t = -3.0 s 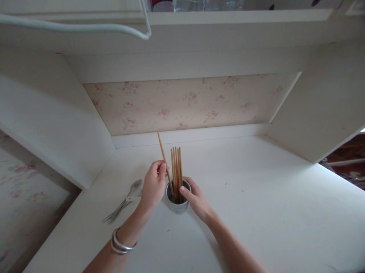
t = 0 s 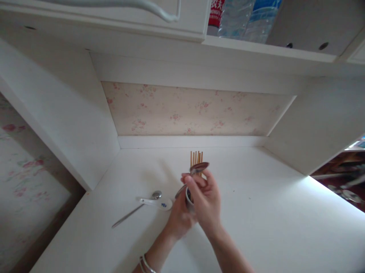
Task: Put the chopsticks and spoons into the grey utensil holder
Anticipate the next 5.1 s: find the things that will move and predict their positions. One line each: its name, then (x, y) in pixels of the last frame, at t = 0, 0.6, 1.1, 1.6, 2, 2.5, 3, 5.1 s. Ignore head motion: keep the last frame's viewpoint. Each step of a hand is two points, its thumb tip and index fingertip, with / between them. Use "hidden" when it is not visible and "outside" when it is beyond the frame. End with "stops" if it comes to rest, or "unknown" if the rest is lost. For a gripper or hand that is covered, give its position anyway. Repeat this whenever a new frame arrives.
large metal spoon: (192, 175) (208, 181) (205, 186) stops
long thin metal spoon: (139, 208) (139, 208) (139, 208) (139, 208) (141, 203) (127, 175) (190, 176) (189, 179)
right hand: (188, 178)/(192, 171) (205, 181)/(203, 183) (199, 197)/(202, 177) (196, 201)/(198, 181) (197, 199)/(199, 179) (197, 200)/(199, 179) (198, 202)/(199, 179) (160, 218)/(158, 210)

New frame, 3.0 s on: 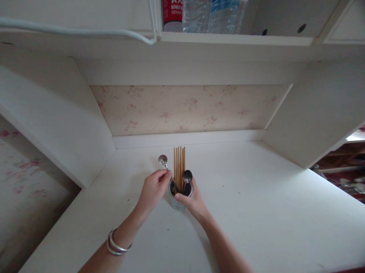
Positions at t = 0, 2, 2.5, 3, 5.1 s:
grey perforated utensil holder: (180, 196) hidden (176, 198) hidden (228, 165)
bunch of wooden chopsticks: (179, 168) (179, 168) (179, 168) (179, 168) (234, 144)
large metal spoon: (186, 180) (186, 180) (186, 180) (186, 180) (240, 154)
long thin metal spoon: (168, 171) (169, 175) (169, 175) hidden (226, 147)
white ceramic spoon with blue pattern: hidden (137, 202) (140, 199) (144, 182) (231, 159)
right hand: (175, 196)/(181, 175) (137, 212)/(137, 204) (144, 204)/(146, 193) (160, 180)/(153, 175) (222, 163)/(227, 157)

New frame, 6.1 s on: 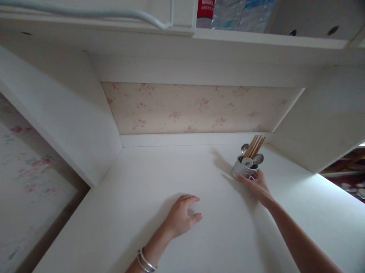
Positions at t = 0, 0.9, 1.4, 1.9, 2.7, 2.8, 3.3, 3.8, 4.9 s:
left hand: (201, 216)/(200, 200) (185, 197)/(187, 188) (187, 200)/(189, 190) (188, 199)/(190, 191) (189, 197)/(190, 191) (189, 197)/(190, 192) (189, 197)/(190, 192) (188, 198)/(191, 193) (189, 196)/(191, 195)

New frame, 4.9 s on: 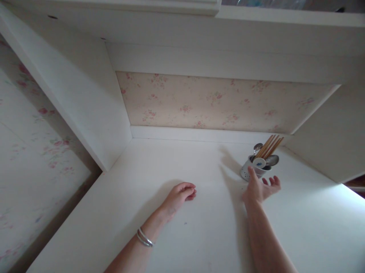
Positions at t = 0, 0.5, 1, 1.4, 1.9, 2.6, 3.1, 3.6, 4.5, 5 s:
grey perforated utensil holder: (253, 170) (225, 182) (186, 199) (186, 203) (186, 208) (186, 210) (184, 212) (189, 212) stops
bunch of wooden chopsticks: (267, 149) (227, 156) (173, 165) (166, 172) (164, 180) (166, 174) (160, 171) (161, 173) (165, 176) (151, 159)
large metal spoon: (271, 161) (233, 164) (183, 169) hidden hidden (173, 173) (167, 169) (169, 168) (172, 166) (158, 148)
long thin metal spoon: (257, 149) (223, 157) (171, 169) (162, 178) (160, 181) (163, 177) (156, 174) (156, 172) (157, 170) (147, 145)
white ceramic spoon with blue pattern: (259, 163) (227, 169) (185, 177) (178, 180) (171, 183) (175, 183) (168, 186) (168, 184) (168, 179) (152, 156)

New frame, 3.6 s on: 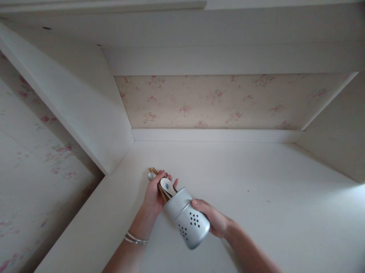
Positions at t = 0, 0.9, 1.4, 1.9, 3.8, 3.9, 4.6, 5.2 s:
grey perforated utensil holder: (187, 218) (185, 222) (185, 222) (182, 213) (185, 214) (186, 212) (191, 166) (180, 140)
bunch of wooden chopsticks: (160, 176) (163, 179) (150, 162) (142, 154) (148, 153) stops
large metal spoon: (168, 171) (171, 169) (157, 150) hidden hidden hidden (155, 151) (155, 151)
long thin metal spoon: (155, 176) (156, 173) (146, 148) hidden (139, 152) stops
white ceramic spoon with blue pattern: (168, 188) (167, 182) (152, 159) (146, 156) (150, 157) stops
right hand: (192, 200)/(180, 210) (190, 206)/(177, 210) (189, 210)/(178, 212) (191, 208)/(180, 208) (191, 209)/(179, 205) (194, 206)/(180, 201) (188, 168)/(194, 159) (175, 143)/(184, 136)

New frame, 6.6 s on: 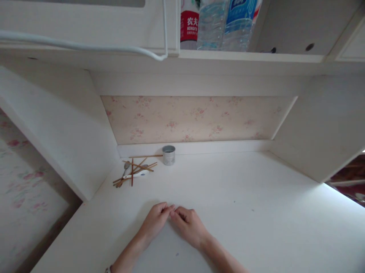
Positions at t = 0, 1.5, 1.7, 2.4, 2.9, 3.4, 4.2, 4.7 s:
left hand: (174, 206)/(167, 216) (176, 209)/(179, 220) (176, 209)/(180, 216) (175, 210)/(178, 218) (174, 211)/(178, 221) (173, 212)/(177, 222) stops
right hand: (172, 212)/(174, 225) (176, 213)/(176, 226) (175, 214)/(176, 228) (174, 215)/(177, 232) stops

